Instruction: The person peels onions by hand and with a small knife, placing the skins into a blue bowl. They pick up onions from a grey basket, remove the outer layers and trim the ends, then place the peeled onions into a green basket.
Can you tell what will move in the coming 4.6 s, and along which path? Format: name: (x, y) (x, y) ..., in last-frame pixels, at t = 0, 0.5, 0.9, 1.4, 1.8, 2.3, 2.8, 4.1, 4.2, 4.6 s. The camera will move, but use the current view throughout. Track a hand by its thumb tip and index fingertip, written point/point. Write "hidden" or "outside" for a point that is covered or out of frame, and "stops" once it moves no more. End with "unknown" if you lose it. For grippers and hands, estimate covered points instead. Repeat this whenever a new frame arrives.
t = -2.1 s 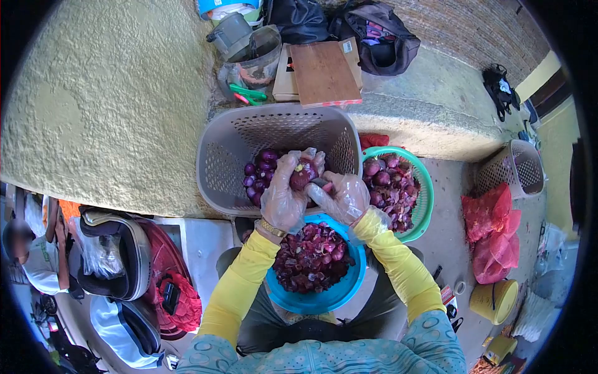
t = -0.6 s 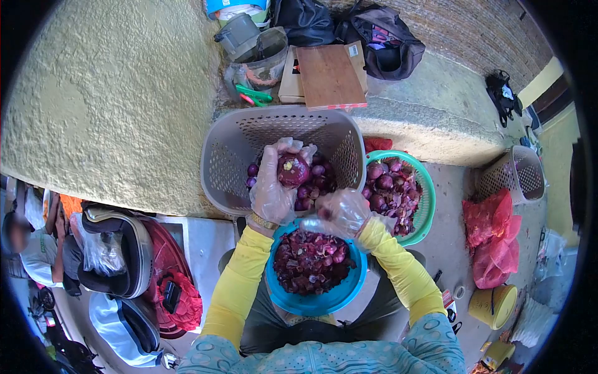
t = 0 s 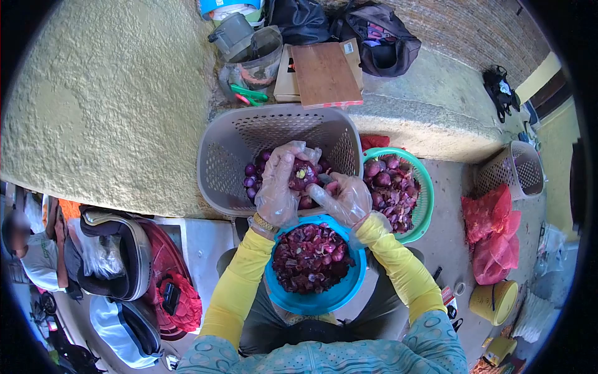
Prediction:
red onion: (302, 175) (303, 174) (306, 174) (312, 176) (310, 177) (309, 175) (301, 162) (313, 169) stops
left hand: (287, 155)/(299, 150) (286, 154)/(301, 148) (290, 156)/(313, 149) (291, 158)/(312, 157) (289, 160)/(312, 157) (289, 156)/(308, 158) (284, 154)/(297, 143) (295, 157)/(314, 143) stops
right hand: (309, 192)/(328, 191) (307, 199)/(322, 193) (315, 190)/(328, 171) (311, 194)/(326, 170) (313, 187)/(328, 179) (308, 203)/(327, 196) (315, 190)/(327, 179) (312, 192)/(333, 181) (311, 193)/(332, 182) (312, 195)/(340, 182)

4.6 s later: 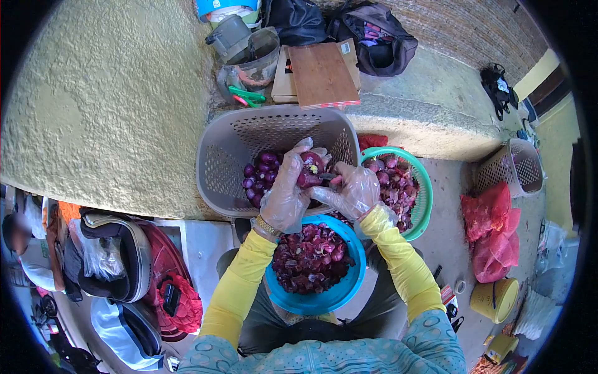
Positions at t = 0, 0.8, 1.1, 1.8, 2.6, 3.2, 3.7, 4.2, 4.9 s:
red onion: (310, 169) (312, 171) (309, 172) (291, 169) (303, 175) (304, 175) (292, 172) (303, 183) (305, 184)
small knife with pink handle: (334, 180) (333, 184) (327, 198) (340, 216) (326, 186) (325, 192) (337, 210) (332, 189) (338, 192)
left hand: (292, 156)/(310, 143) (295, 158)/(312, 147) (292, 155)/(310, 144) (271, 146)/(294, 147) (287, 155)/(305, 155) (285, 154)/(303, 153) (269, 149)/(297, 152) (292, 155)/(316, 165) (303, 165)/(306, 165)
right hand: (310, 195)/(337, 182) (315, 186)/(329, 194) (310, 204)/(323, 195) (305, 259)/(327, 236) (305, 194)/(321, 195) (307, 194)/(319, 193) (302, 251)/(320, 227) (309, 206)/(331, 188) (308, 205)/(331, 192)

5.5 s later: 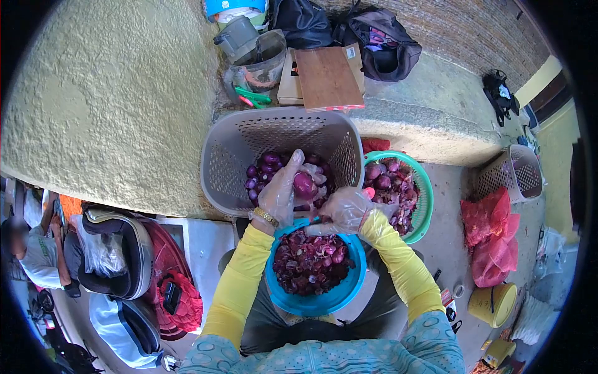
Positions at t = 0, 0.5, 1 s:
small knife with pink handle: (338, 210) (336, 216) (342, 227)
left hand: (294, 150)/(315, 172) (306, 164)/(313, 164) (296, 157)/(309, 160)
right hand: (311, 233)/(323, 216) (310, 244)/(331, 227) (310, 258)/(331, 240)

